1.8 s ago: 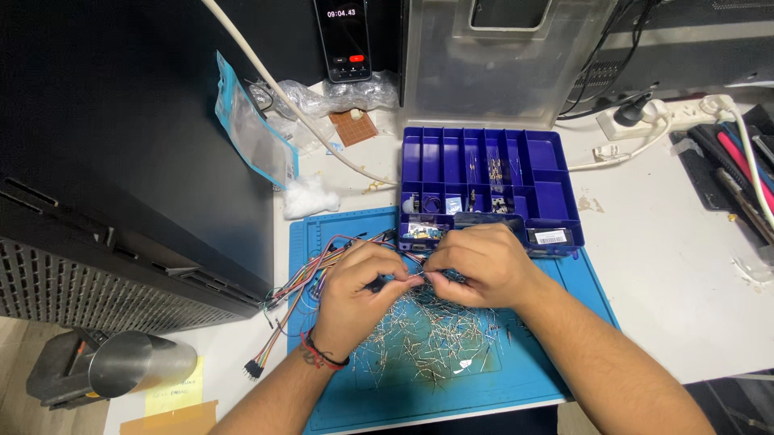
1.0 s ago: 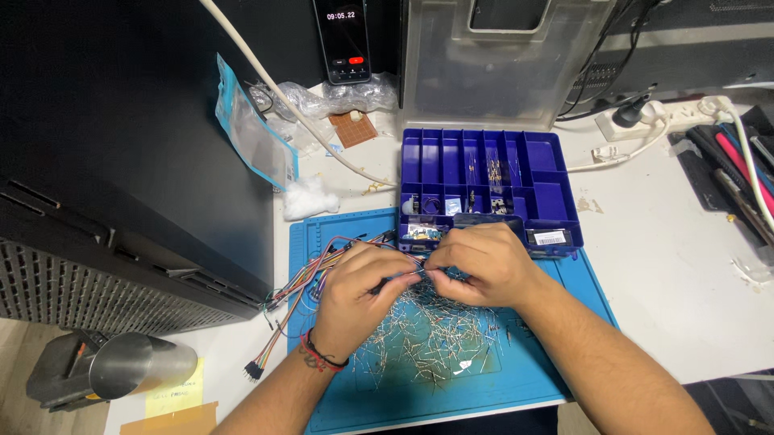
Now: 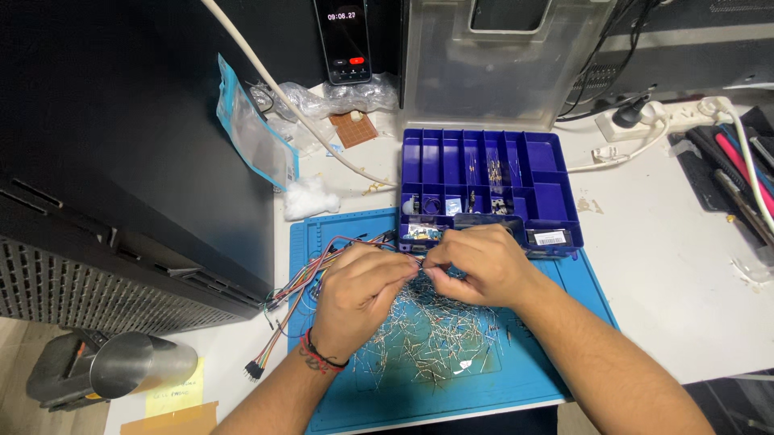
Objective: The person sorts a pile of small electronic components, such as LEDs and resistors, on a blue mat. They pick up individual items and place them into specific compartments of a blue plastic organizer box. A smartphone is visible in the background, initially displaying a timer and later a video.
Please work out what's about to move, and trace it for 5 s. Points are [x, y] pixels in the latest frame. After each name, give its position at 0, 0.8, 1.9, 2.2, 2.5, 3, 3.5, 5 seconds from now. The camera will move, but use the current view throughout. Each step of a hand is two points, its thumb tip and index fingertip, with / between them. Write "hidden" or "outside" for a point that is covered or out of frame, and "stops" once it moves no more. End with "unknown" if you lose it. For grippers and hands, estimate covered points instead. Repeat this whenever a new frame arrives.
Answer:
left hand: [409, 266]/[418, 270] [408, 266]/[416, 264] [429, 297]/[428, 296] [430, 303]/[428, 298] [432, 329]/[441, 297] [434, 324]/[430, 322] [432, 314]/[428, 315] [414, 273]/[416, 262]
right hand: [427, 265]/[428, 265] [428, 248]/[428, 250] [480, 167]/[506, 166] [507, 160]/[538, 156] [503, 169]/[529, 171] [468, 198]/[472, 149] [481, 187]/[486, 140] [420, 263]/[419, 262]

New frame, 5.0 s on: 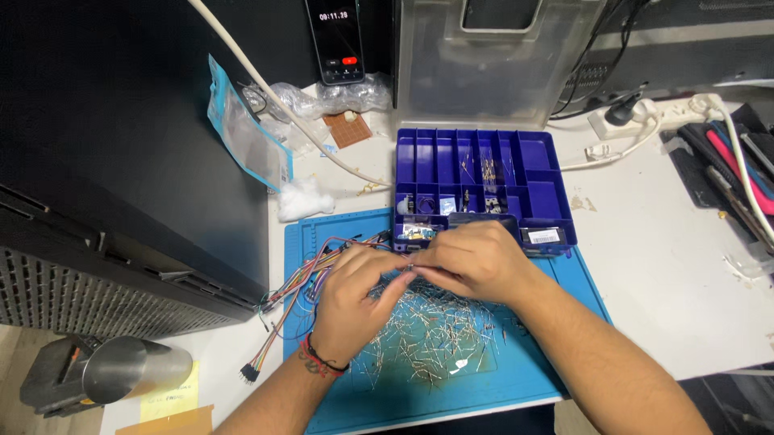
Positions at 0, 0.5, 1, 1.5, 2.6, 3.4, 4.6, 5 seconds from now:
small resistor: hidden hidden hidden hidden hidden hidden [414, 267] [403, 254]
left hand: [409, 273]/[410, 262] [406, 268]/[410, 268] [401, 266]/[410, 262] [397, 264]/[405, 261] [413, 300]/[417, 285] [424, 306]/[422, 306] [406, 266]/[409, 270] [386, 253]/[390, 257]
right hand: [414, 263]/[414, 261] [413, 262]/[410, 264] [411, 255]/[409, 257] [415, 251]/[422, 256] [523, 155]/[545, 166] [449, 213]/[463, 224] [414, 267]/[422, 270] [428, 266]/[435, 255]

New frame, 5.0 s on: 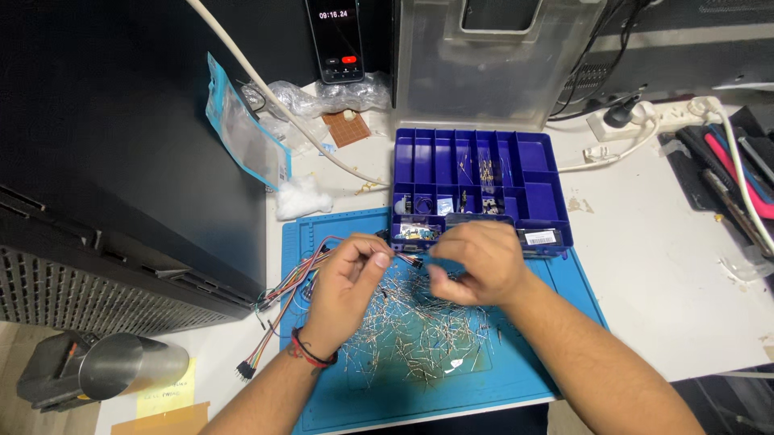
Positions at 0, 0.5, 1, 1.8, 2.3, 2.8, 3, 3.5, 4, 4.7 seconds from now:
left hand: [383, 253]/[387, 257] [399, 263]/[400, 266] [390, 268]/[380, 273] [396, 268]/[390, 253] [396, 263]/[399, 257] [390, 261]/[398, 257] [394, 259]/[401, 257] [391, 258]/[394, 256] [395, 261]/[402, 258] [387, 254]/[389, 232]
right hand: [424, 267]/[432, 256] [405, 268]/[410, 266] [411, 270]/[421, 270] [405, 271]/[402, 258] [408, 262]/[406, 258] [403, 266]/[406, 259] [409, 256]/[404, 262] [415, 251]/[413, 257] [409, 256]/[405, 248] [467, 193]/[467, 200]

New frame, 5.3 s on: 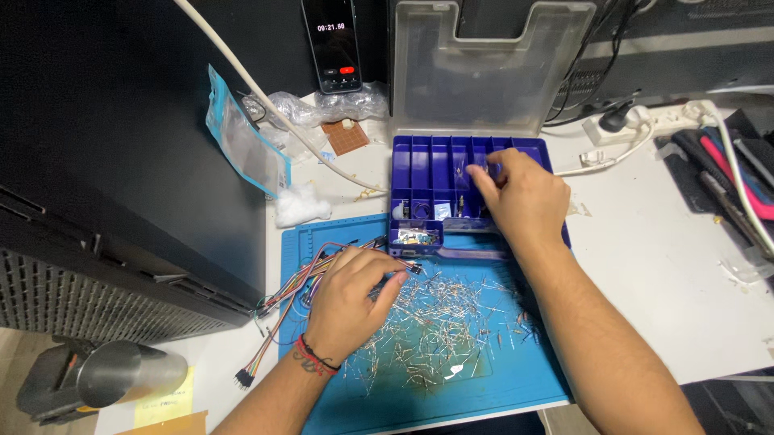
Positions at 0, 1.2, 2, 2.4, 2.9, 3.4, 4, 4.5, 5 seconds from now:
left hand: [404, 275]/[405, 268] [321, 208]/[311, 190] [358, 132]/[344, 119] [370, 136]/[347, 124] [355, 135]/[342, 120] [340, 130]/[332, 115] [340, 218]/[337, 221] [369, 298]/[369, 291] [383, 275]/[376, 280]
right hand: [475, 169]/[492, 163] [429, 227]/[432, 226] [428, 226]/[431, 225] [428, 225]/[432, 224] [429, 225]/[433, 224] [429, 227]/[432, 226] [412, 261]/[412, 266] [401, 307]/[400, 281] [397, 292]/[396, 275]

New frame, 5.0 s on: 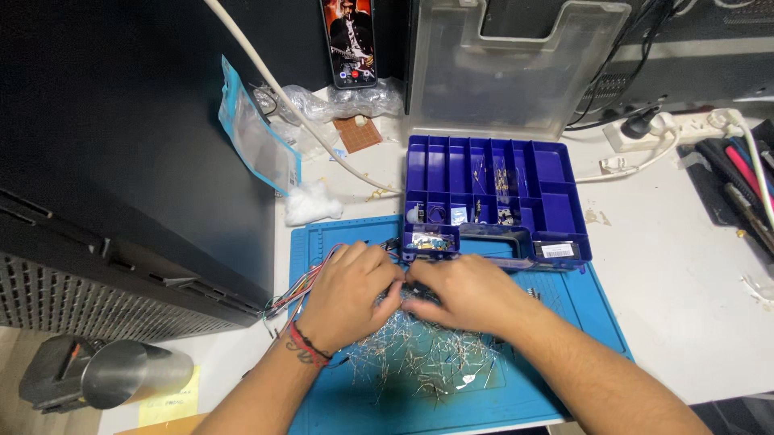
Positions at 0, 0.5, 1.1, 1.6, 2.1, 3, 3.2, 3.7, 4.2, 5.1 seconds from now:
thin orange wire: hidden [406, 259] [436, 212] [445, 224] [389, 277] [400, 268] [418, 273] [417, 275] [416, 277] [410, 264]
left hand: [398, 282]/[390, 285] [388, 263]/[388, 257] [374, 249]/[380, 247] [401, 313]/[417, 298] [368, 262]/[385, 234] [392, 266]/[397, 243] [407, 281]/[422, 263] [404, 279]/[417, 272] [410, 284]/[398, 269] [405, 270]/[408, 268]
right hand: [412, 299]/[411, 281] [426, 264]/[429, 261] [502, 205]/[497, 212] [482, 213]/[493, 219] [400, 370]/[420, 351] [405, 289]/[417, 284] [419, 280]/[428, 270] [419, 275]/[419, 266] [426, 278]/[427, 272] [421, 267]/[411, 253]

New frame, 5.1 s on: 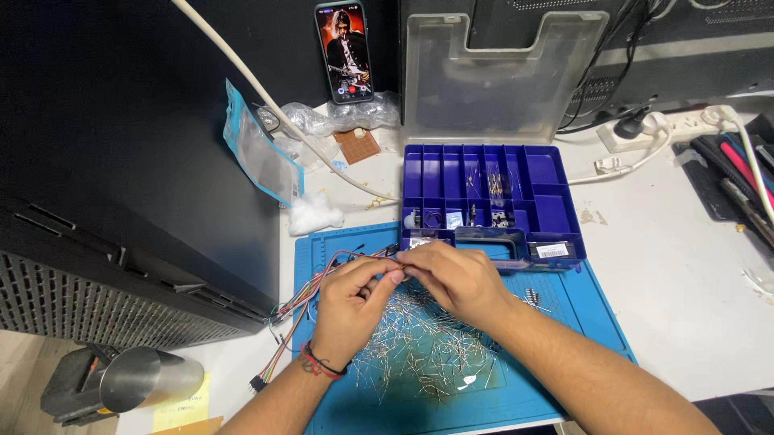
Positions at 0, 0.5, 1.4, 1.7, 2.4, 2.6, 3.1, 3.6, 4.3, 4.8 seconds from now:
thin orange wire: [403, 267] [408, 257] [401, 269] [401, 269] [438, 217] [432, 220] [425, 219] [427, 219] stops
left hand: [398, 274]/[401, 272] [398, 272]/[403, 268] [394, 272]/[398, 264] [394, 273]/[397, 269] [383, 274]/[394, 258] [384, 273]/[393, 262] [373, 275]/[391, 261] [374, 272]/[392, 263] [420, 331]/[428, 305] [422, 312]/[418, 314]
right hand: [412, 270]/[402, 256] [416, 263]/[397, 255] [408, 274]/[404, 267] [409, 268]/[407, 267] [448, 212]/[445, 205] [437, 215]/[430, 209] [432, 226]/[426, 209] [419, 241]/[437, 234] [430, 243]/[436, 245] [423, 259]/[435, 262]

